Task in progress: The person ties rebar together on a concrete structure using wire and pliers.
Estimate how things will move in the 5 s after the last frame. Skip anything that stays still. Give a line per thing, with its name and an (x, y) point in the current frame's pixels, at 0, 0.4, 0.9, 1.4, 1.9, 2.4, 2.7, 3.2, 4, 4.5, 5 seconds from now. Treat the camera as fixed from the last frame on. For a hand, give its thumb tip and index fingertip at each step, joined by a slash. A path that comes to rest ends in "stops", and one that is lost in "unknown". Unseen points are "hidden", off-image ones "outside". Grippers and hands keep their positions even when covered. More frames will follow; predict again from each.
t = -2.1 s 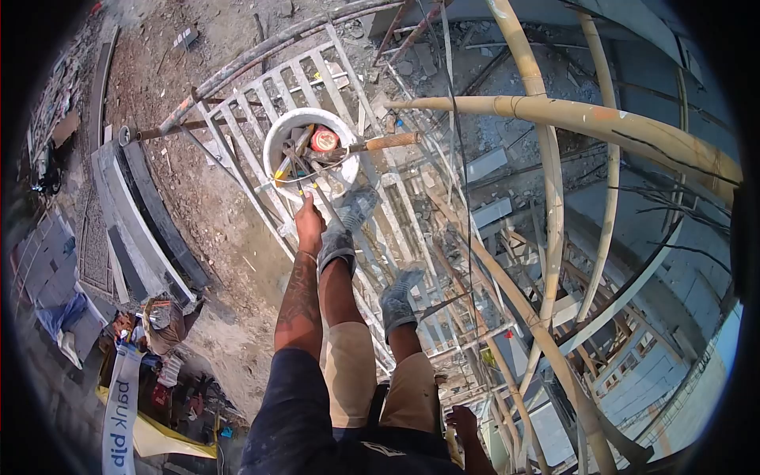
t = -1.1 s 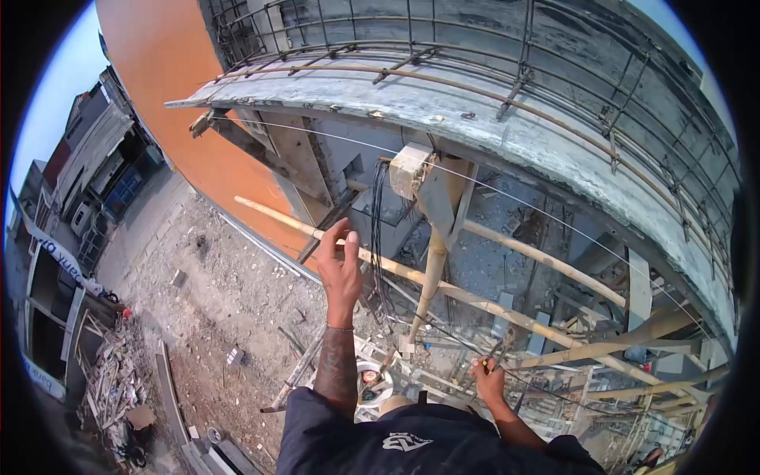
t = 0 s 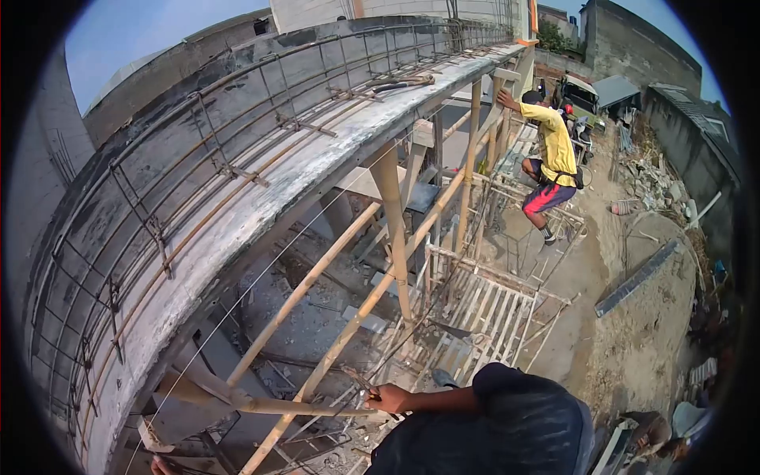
metal tying pliers: (361, 384) (390, 373) (391, 373) (391, 381) (412, 375) (412, 378) (399, 391) (496, 259) (531, 194) (526, 197) hidden
strand of tie wire: (178, 462) (185, 463) (193, 465) outside outside (361, 449) (398, 402) (456, 303) (502, 205) (493, 214) (411, 366)
left hand: (165, 460)/(153, 453) (152, 453)/(151, 452) (154, 461)/(158, 455) outside outside (350, 463)/(355, 462) (401, 410)/(404, 411) (424, 355)/(418, 350) (407, 393)/(401, 392) (390, 387)/(392, 391) (405, 396)/(408, 401)
right hand: (367, 404)/(371, 401) (385, 395)/(391, 393) (388, 395)/(393, 394) (387, 392)/(391, 392) (409, 388)/(412, 388) (410, 384)/(412, 386) (393, 400)/(398, 402) (489, 255)/(487, 258) (520, 186)/(518, 188) (522, 189)/(521, 192) (490, 197)/(488, 201)

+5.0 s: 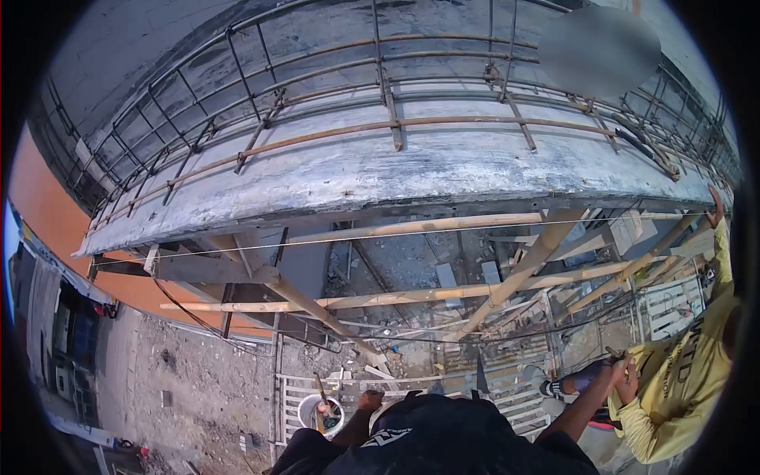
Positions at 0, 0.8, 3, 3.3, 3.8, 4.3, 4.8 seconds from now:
strand of tie wire: (410, 382) (190, 322) hidden hidden (479, 346) (495, 372) (530, 388)
left hand: (383, 390)/(381, 394) (196, 337)/(196, 337) (365, 338)/(371, 335) (372, 372)/(377, 370) (387, 361)/(390, 367) (393, 332)/(399, 339) (396, 307)/(392, 309)
right hand: (614, 333)/(610, 334) (494, 293)/(491, 295) (371, 380)/(367, 363) (431, 360)/(434, 355) (543, 335)/(541, 327) (566, 385)/(561, 385) (610, 419)/(606, 421)

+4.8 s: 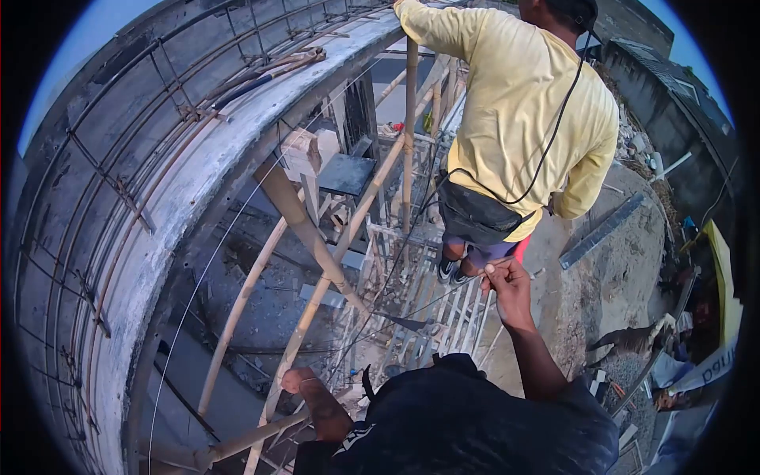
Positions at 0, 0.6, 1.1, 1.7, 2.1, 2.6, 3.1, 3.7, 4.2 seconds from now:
strand of tie wire: (416, 311) (394, 312) (397, 320) (384, 317) (413, 285) (381, 326) (357, 325) (322, 354) (299, 411)
left hand: (286, 372)/(286, 376) (388, 335)/(388, 326) (387, 322)/(387, 317) (363, 306)/(360, 306) (379, 314)/(378, 316) (341, 309)/(332, 312) (356, 351)/(348, 358) (331, 385)/(333, 382) (268, 405)/(262, 392)
right hand: (488, 266)/(487, 270) (400, 298)/(400, 297) (403, 327)/(416, 324) (412, 326)/(445, 350) (493, 232)/(468, 253) (422, 333)/(442, 353) (370, 306)/(381, 300) (312, 380)/(328, 378) (286, 407)/(306, 418)

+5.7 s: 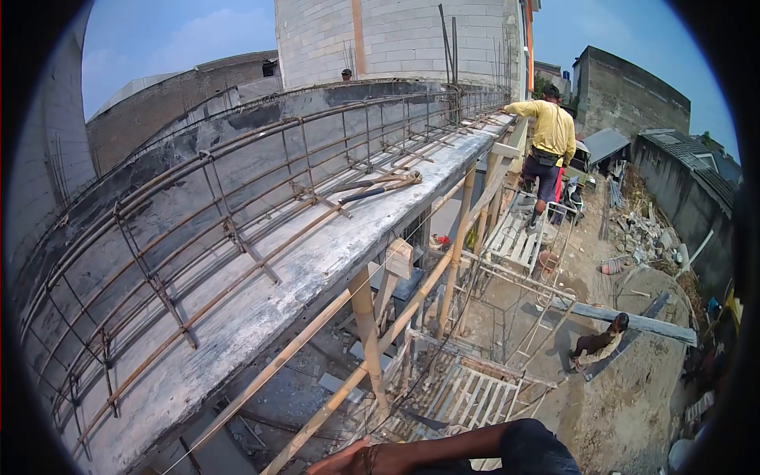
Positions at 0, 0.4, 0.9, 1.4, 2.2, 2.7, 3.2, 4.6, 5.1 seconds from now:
strand of tie wire: hidden hidden hidden (376, 444) (264, 380) (274, 288) (266, 292) (260, 280) (369, 432)
blue-handled steel tool: (374, 190) (374, 190) (374, 190) (374, 190) (374, 190) (369, 169) (370, 163) hidden (392, 175)
left hand: (370, 431)/(378, 435) (376, 442)/(382, 443) (383, 441)/(386, 429) (373, 437)/(376, 430) (261, 357)/(269, 354) (273, 280)/(253, 277) (263, 292)/(249, 278) (259, 288)/(243, 281) (363, 421)/(372, 424)
right hand: outside outside outside/(367, 458) (373, 465)/(373, 451) (401, 194)/(404, 164) (387, 173)/(384, 171) (390, 168)/(394, 172) (412, 154)/(405, 145) (411, 181)/(403, 172)

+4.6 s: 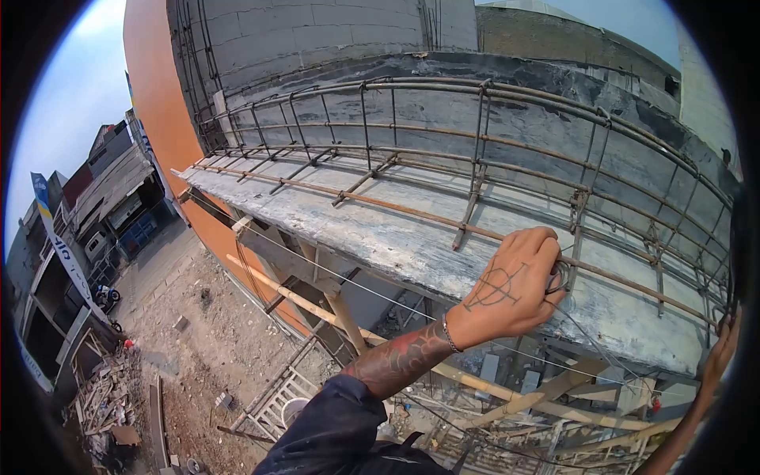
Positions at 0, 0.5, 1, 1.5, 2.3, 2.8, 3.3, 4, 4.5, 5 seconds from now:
strand of tie wire: (560, 275) (433, 442) (448, 442) (486, 424) (522, 451) (525, 435) (601, 263) (586, 237) (604, 244) (641, 295)
blue-handled steel tool: hidden (707, 327) (720, 341) (717, 358) hidden hidden hidden hidden hidden hidden
left hand: (552, 281)/(548, 258) (445, 434)/(444, 442) (462, 439)/(457, 446) (498, 432)/(491, 445) (512, 462)/(513, 461) (477, 466)/(502, 445) (536, 254)/(536, 247) (565, 247)/(560, 243) (568, 248)/(559, 247) (587, 270)/(578, 265)

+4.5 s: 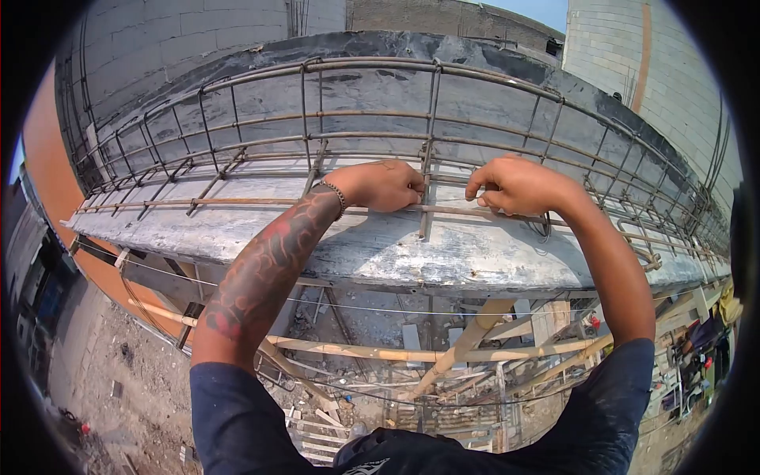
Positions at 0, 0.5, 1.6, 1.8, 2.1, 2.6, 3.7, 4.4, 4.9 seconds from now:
strand of tie wire: (457, 184) (513, 223) (507, 233) (508, 235) (509, 234) (509, 232) (500, 217) (496, 215) (440, 227)
left hand: (417, 197)/(409, 199) (437, 211)/(427, 210) (432, 197)/(431, 190) (435, 203)/(433, 196) (446, 214)/(429, 211) (438, 231)/(414, 223) (434, 196)/(427, 193) (442, 208)/(441, 204) (448, 259)/(436, 242)
right hand: (486, 201)/(473, 197) (454, 196)/(443, 197) (479, 211)/(459, 198) (479, 210)/(463, 198) (465, 210)/(454, 203) (457, 221)/(455, 206) (442, 199)/(441, 198) (436, 194)/(434, 192) (446, 228)/(437, 218)

